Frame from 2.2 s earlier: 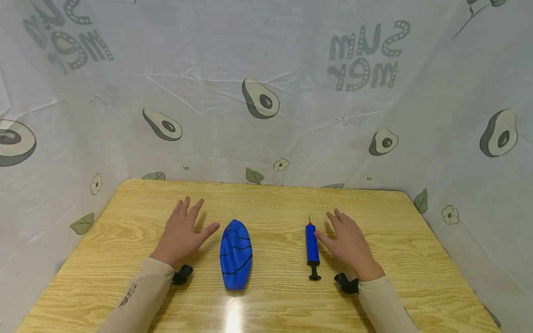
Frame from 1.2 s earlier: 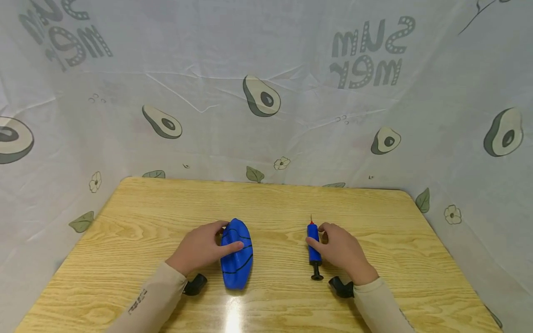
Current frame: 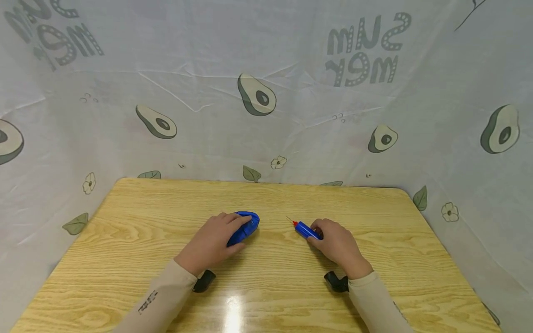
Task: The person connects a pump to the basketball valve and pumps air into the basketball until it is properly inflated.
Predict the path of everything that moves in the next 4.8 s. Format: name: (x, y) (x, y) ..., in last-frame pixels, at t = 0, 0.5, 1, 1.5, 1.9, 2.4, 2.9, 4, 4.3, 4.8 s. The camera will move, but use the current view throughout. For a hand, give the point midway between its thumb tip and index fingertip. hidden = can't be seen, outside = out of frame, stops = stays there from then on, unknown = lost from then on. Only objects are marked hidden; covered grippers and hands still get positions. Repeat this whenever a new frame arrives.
deflated blue basketball: (240, 232) (235, 231) (236, 229) (235, 230) (236, 231) (234, 232) (238, 231) (236, 222) (235, 226) (236, 226)
left hand: (253, 229) (235, 221) (234, 228) (229, 234) (236, 234) (236, 222) (248, 229) (247, 213) (242, 221) (245, 212)

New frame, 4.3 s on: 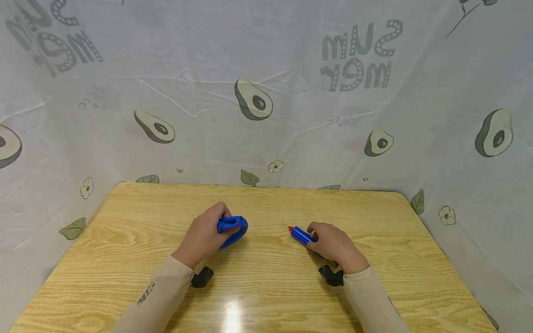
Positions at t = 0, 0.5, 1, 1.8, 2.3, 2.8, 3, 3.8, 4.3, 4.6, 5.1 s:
blue hand air pump: (306, 238) (306, 238) (306, 238) (298, 218) (295, 216) (291, 218) (290, 219) (290, 217) (290, 221) (289, 219) (287, 216)
left hand: (238, 225) (242, 216) (248, 220) (242, 219) (239, 222) (239, 222) (239, 221) (239, 222) (240, 221) (244, 219) (241, 217)
right hand: (312, 240) (312, 240) (312, 240) (305, 221) (301, 218) stops

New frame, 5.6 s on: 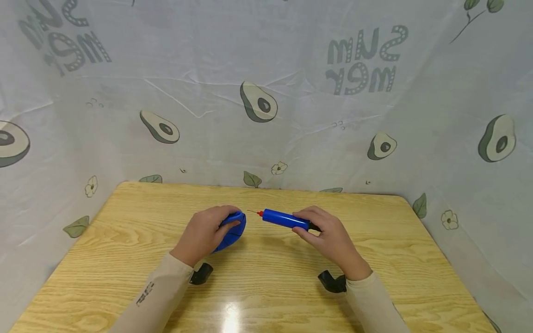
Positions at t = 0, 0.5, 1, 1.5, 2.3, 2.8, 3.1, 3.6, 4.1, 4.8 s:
deflated blue basketball: (231, 231) (228, 231) (231, 231) (231, 234) (233, 236) (235, 235) (237, 236) (240, 242) (241, 242) (242, 249)
blue hand air pump: (286, 220) (284, 222) (283, 223) (284, 227) (284, 229) (283, 229) (285, 230) (287, 232) stops
left hand: (246, 218) (242, 214) (245, 216) (246, 222) (248, 226) (250, 228) (252, 229) (258, 234) (260, 235) (262, 232)
right hand: (298, 224) (297, 227) (296, 227) (296, 229) (294, 232) (292, 231) (292, 233) (291, 233) (288, 234) (291, 236)

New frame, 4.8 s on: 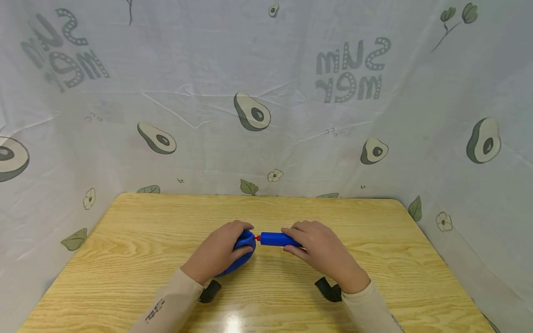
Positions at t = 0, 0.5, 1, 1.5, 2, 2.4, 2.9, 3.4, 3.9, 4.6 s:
deflated blue basketball: (239, 255) (236, 257) (237, 253) (238, 251) (237, 251) (237, 254) (240, 255) (242, 258) (237, 255) (236, 209)
left hand: (259, 238) (255, 246) (253, 244) (254, 243) (254, 242) (256, 241) (257, 244) (261, 248) (240, 253) (233, 222)
right hand: (287, 241) (290, 243) (288, 245) (286, 245) (283, 245) (284, 246) (284, 248) (286, 252) (290, 252) (286, 239)

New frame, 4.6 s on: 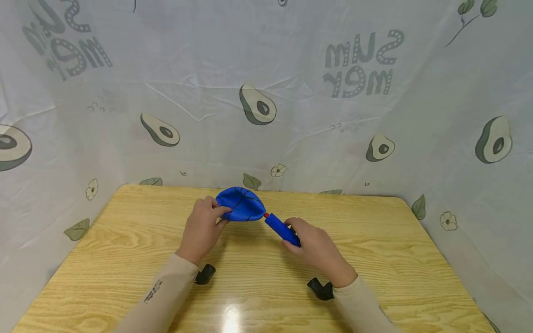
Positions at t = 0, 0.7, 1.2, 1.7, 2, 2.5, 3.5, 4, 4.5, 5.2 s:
deflated blue basketball: (239, 204) (239, 210) (235, 212) (232, 215) (230, 214) (233, 208) (229, 215) (229, 214) (229, 212) (229, 210)
blue hand air pump: (282, 230) (275, 236) (269, 241) (269, 241) (270, 239) (270, 232) (261, 244) (262, 244) (261, 241) (260, 238)
left hand: (236, 217) (243, 225) (272, 238) (261, 227) (260, 226) (259, 221) (261, 232) (259, 231) stops
right hand: (289, 235) (282, 241) (275, 247) (276, 248) (276, 245) (277, 238) (268, 249) (285, 266) (281, 269) (280, 271)

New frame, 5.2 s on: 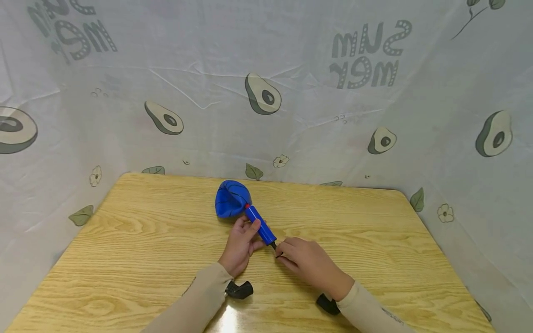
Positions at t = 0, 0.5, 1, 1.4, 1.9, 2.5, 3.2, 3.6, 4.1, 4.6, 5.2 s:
right hand: (283, 259) (292, 272) (299, 280) (292, 273) (284, 259) (288, 261) (299, 278) (304, 288) (306, 294) (298, 284) (283, 257)

